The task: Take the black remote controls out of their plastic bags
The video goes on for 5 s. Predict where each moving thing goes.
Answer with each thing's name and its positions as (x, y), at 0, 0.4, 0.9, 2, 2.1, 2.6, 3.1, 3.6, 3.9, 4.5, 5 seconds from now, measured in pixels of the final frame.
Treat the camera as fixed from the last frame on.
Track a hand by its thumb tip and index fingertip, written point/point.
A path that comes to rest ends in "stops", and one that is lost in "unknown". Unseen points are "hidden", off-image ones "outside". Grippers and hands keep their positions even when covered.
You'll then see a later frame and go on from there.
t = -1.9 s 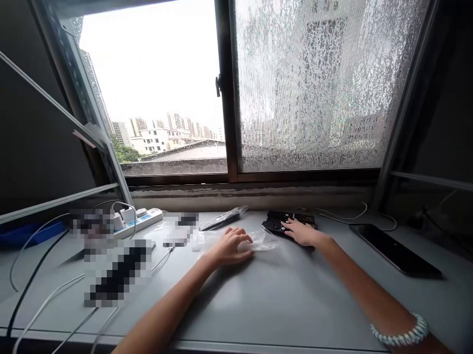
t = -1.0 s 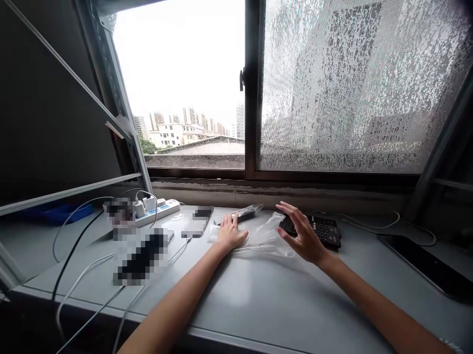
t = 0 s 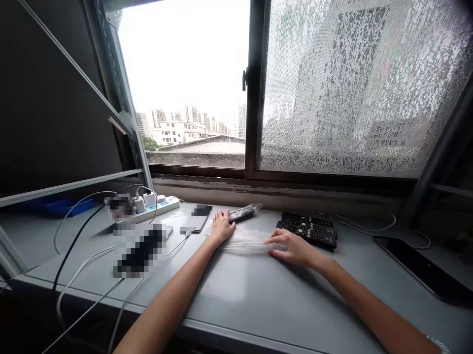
black remote control: (239, 214) (238, 201) (252, 208) (262, 222) (264, 224) (264, 223) (269, 222) (282, 212) (317, 219) (305, 221) (304, 238)
clear plastic sleeve bag: (243, 212) (245, 198) (261, 205) (270, 222) (271, 224) (268, 223) (268, 222) (269, 215) (258, 231) (259, 243) (248, 234)
empty clear plastic bag: (248, 242) (245, 240) (257, 244) (257, 244) (257, 244) (257, 244) (257, 244) (257, 244) (257, 244) (257, 244) (231, 240)
left hand: (234, 222)/(229, 211) (226, 212)/(228, 203) (237, 212)/(237, 209) (260, 230)/(250, 219) (261, 231)/(252, 219) (262, 232)/(254, 220) (258, 231)/(252, 216) (257, 227)/(250, 214) (250, 223)/(238, 230) (263, 258)/(264, 239) (251, 238)/(256, 233)
right hand: (270, 252)/(264, 245) (271, 248)/(263, 245) (289, 213)/(287, 202) (284, 219)/(280, 225) (284, 218)/(281, 227) (282, 221)/(276, 225) (288, 220)/(284, 226) (307, 204)/(302, 207) (334, 198)/(329, 207) (311, 205)/(315, 196) (312, 242)/(310, 234)

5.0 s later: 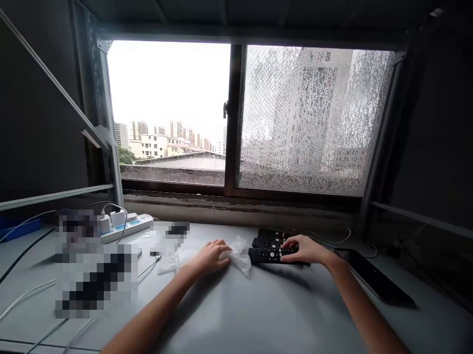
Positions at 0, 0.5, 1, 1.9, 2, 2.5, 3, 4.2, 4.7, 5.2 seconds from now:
black remote control: (275, 256) (278, 262) (272, 267) (267, 257) (266, 257) (266, 257) (266, 259) (262, 238) (265, 229) (262, 229)
clear plastic sleeve bag: (223, 255) (223, 252) (214, 246) (202, 245) (202, 245) (206, 246) (212, 241) (207, 238) (207, 248) (210, 250)
empty clear plastic bag: (203, 261) (208, 256) (200, 253) (182, 255) (181, 257) (179, 258) (187, 254) stops
left hand: (228, 259)/(234, 253) (233, 259)/(236, 248) (227, 247)/(228, 239) (227, 245)/(225, 244) (223, 242)/(220, 239) (208, 245)/(213, 243) (216, 241)/(218, 244) (206, 233)/(212, 229) (212, 253)/(232, 234) (233, 258)/(239, 247)
right hand: (284, 260)/(284, 252) (283, 267)/(284, 262) (277, 278)/(275, 263) (270, 263)/(271, 256) (270, 263)/(271, 255) (269, 264)/(271, 256) (269, 265)/(271, 255) (269, 243)/(268, 234) (276, 236)/(271, 226) (278, 239)/(265, 230)

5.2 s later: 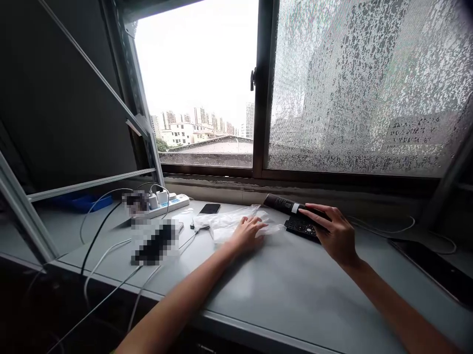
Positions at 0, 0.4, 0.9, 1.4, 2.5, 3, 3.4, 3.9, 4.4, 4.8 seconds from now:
black remote control: (296, 208) (300, 205) (297, 208) (291, 214) (305, 208) (298, 219) (297, 227) (286, 232) (267, 239) (279, 229)
clear plastic sleeve bag: (240, 225) (239, 217) (235, 222) (230, 230) (235, 227) (234, 228) (236, 233) (236, 236) (240, 240) (261, 233)
left hand: (263, 234)/(269, 224) (243, 208)/(251, 205) (243, 223)/(254, 216) (261, 232)/(257, 230) (267, 227)/(266, 219) (269, 229)/(268, 219) (274, 241)/(270, 232) (278, 241)/(272, 232) (286, 245)/(282, 228) (278, 238)/(276, 218)
right hand: (315, 219)/(300, 209) (321, 216)/(304, 207) (320, 217)/(301, 211) (311, 222)/(295, 215) (320, 207)/(324, 204) (323, 211)/(319, 211) (313, 213)/(310, 212) (297, 221)/(285, 220) (283, 233)/(273, 228) (299, 218)/(291, 217)

